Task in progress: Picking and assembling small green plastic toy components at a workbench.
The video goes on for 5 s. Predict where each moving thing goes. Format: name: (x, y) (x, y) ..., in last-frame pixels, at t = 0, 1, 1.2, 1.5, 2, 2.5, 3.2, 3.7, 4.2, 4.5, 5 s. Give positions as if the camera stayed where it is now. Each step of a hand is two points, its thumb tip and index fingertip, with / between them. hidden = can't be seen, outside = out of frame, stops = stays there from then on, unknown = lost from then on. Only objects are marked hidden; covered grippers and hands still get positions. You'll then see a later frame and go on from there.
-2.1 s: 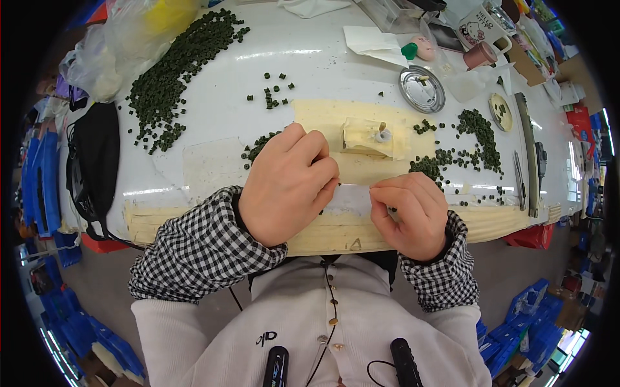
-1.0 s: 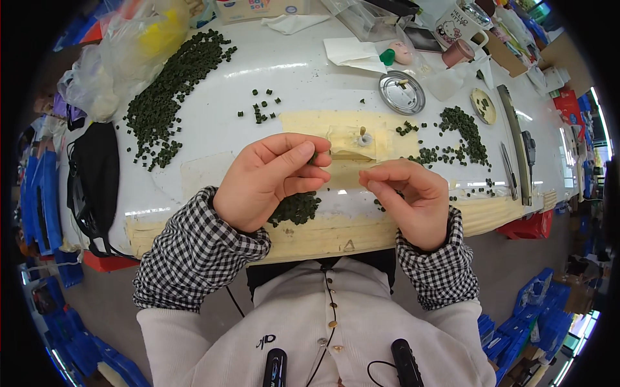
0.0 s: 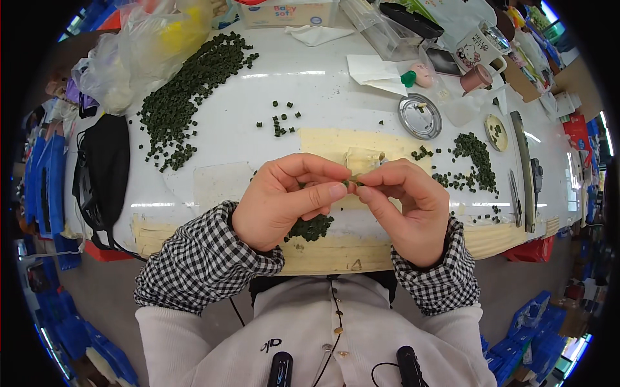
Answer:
small green plastic insert: (358, 183) (352, 186) (351, 184) (347, 183) (347, 183) (347, 183) (345, 180) (345, 180) (347, 177) (345, 179) (344, 183)
left hand: (335, 192)/(343, 176) (330, 205)/(339, 191) (328, 201)/(338, 189) (323, 198)/(337, 187) (325, 195)/(337, 184) (326, 199)/(337, 181) (328, 194)/(336, 176) (330, 192)/(333, 175) (329, 192)/(335, 175) (328, 193)/(336, 177) (331, 194)/(338, 180)
right hand: (365, 195)/(363, 179) (359, 200)/(355, 186) (360, 200)/(354, 184) (359, 201)/(351, 185) (362, 200)/(350, 185) (367, 193)/(347, 184) (362, 202)/(351, 174) (360, 204)/(348, 175) (363, 205)/(350, 173) (362, 206)/(348, 177) (363, 206)/(347, 181)

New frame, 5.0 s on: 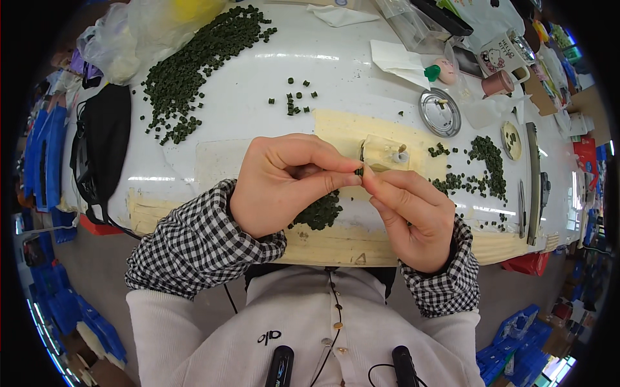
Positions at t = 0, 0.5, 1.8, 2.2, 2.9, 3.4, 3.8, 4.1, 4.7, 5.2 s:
small green plastic cap: (358, 172) (363, 169) (368, 186) (362, 172) (361, 175) (343, 136) (311, 79) (288, 44) stops
small green plastic insert: (360, 172) (365, 169) (371, 186) (365, 172) (363, 175) (345, 136) (312, 79) (288, 44) stops
wooden-handled needle applicator: (402, 149) (403, 148) (418, 163) (406, 147) stops
left hand: (344, 182)/(353, 168) (345, 182)/(353, 167) (348, 198)/(356, 183) (343, 186)/(351, 170) (342, 188)/(353, 173) (331, 139)/(334, 136) (278, 91)/(293, 90) (294, 100)/(312, 100) (347, 156)/(370, 156) (351, 179)/(366, 168)
right hand: (377, 199)/(365, 170) (406, 158)/(412, 140) (426, 157)/(428, 153) (417, 169)/(422, 150) (374, 203)/(368, 174) (404, 203)/(405, 184) (399, 222)/(407, 219) (399, 215)/(404, 214) (391, 189)/(387, 166) (391, 191)/(385, 168)

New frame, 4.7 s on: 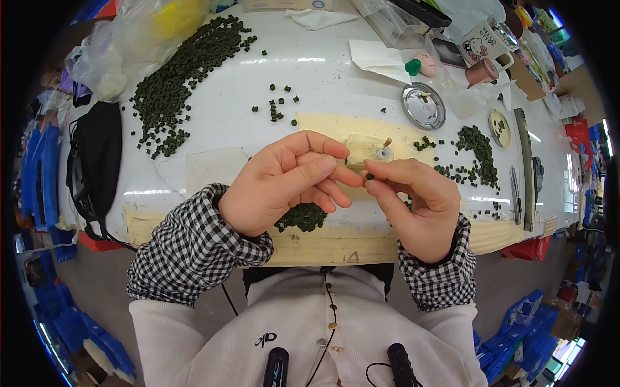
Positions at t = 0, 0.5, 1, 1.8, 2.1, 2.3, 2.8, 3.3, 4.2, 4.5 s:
small green plastic cap: hidden (343, 175) (347, 177) (349, 182) (350, 188) (350, 191) (354, 193) (355, 187) (343, 166) (343, 165)
small green plastic insert: (369, 176) (371, 176) (369, 179) (364, 183) (361, 184) (360, 185) (359, 188) (357, 185) (346, 166) (345, 165)
left hand: (329, 156)/(352, 154) (334, 179)/(349, 167) (334, 179)/(345, 166) (336, 189)/(342, 176) (335, 199)/(343, 183) (334, 202)/(344, 188) (333, 200)/(346, 192) (330, 196)/(345, 190) (328, 180)/(333, 162) (327, 177)/(335, 160)
right hand: (375, 186)/(369, 164) (375, 188)/(368, 166) (372, 191)/(366, 170) (370, 193)/(360, 172) (366, 197)/(358, 175) (366, 202)/(357, 178) (362, 202)/(352, 179) (363, 198)/(350, 173) (370, 192)/(352, 169) (367, 194)/(352, 168)

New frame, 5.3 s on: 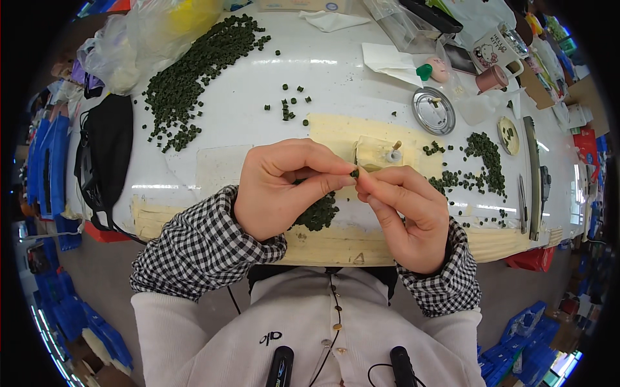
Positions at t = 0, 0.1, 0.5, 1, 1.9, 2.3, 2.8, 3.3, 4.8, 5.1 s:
wooden-handled needle applicator: (397, 146) (397, 146) (397, 146) (428, 150) (408, 160) (402, 144) (398, 146) stops
left hand: (336, 185)/(348, 171) (337, 185)/(347, 171) (337, 182)/(344, 165) (338, 185)/(345, 170) (342, 192)/(350, 178) (338, 186)/(349, 170) (338, 181)/(350, 168) (337, 186)/(347, 171) (335, 194)/(339, 189) (346, 191)/(348, 181)
right hand: (373, 197)/(358, 173) (373, 197)/(358, 173) (407, 168)/(414, 134) (431, 154)/(439, 146) (417, 154)/(413, 152) (414, 147)/(417, 136) (372, 197)/(361, 169) (371, 199)/(360, 172) (384, 218)/(388, 210) (384, 214)/(386, 204)

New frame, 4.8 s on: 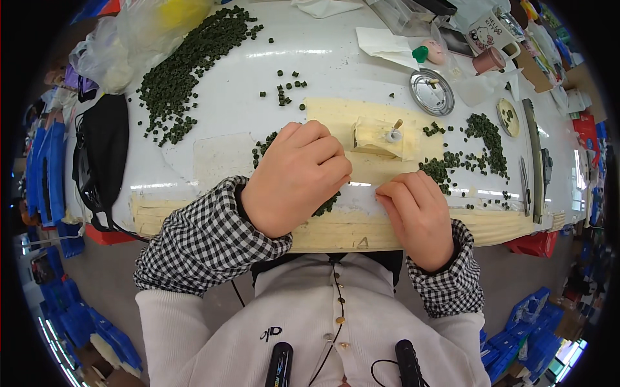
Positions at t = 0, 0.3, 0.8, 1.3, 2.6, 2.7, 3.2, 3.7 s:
small green plastic cap: hidden hidden hidden hidden (370, 184) (368, 180) (360, 157) (359, 163)
small green plastic insert: hidden hidden (390, 183) (387, 177) (374, 179) (372, 175) (363, 157) (361, 162)
left hand: (336, 179)/(340, 173) (347, 174)/(348, 164) (348, 163)/(359, 154) (350, 178)/(363, 164) (346, 194)/(360, 180) (346, 193)/(358, 180) (344, 173)/(349, 155) (341, 175)/(352, 158)
right hand: (386, 201)/(391, 193) (387, 197)/(388, 186) (390, 190)/(394, 179) (390, 192)/(383, 169) (376, 183)/(370, 173) (374, 184)/(369, 169) (374, 185)/(368, 153) (375, 190)/(363, 161)

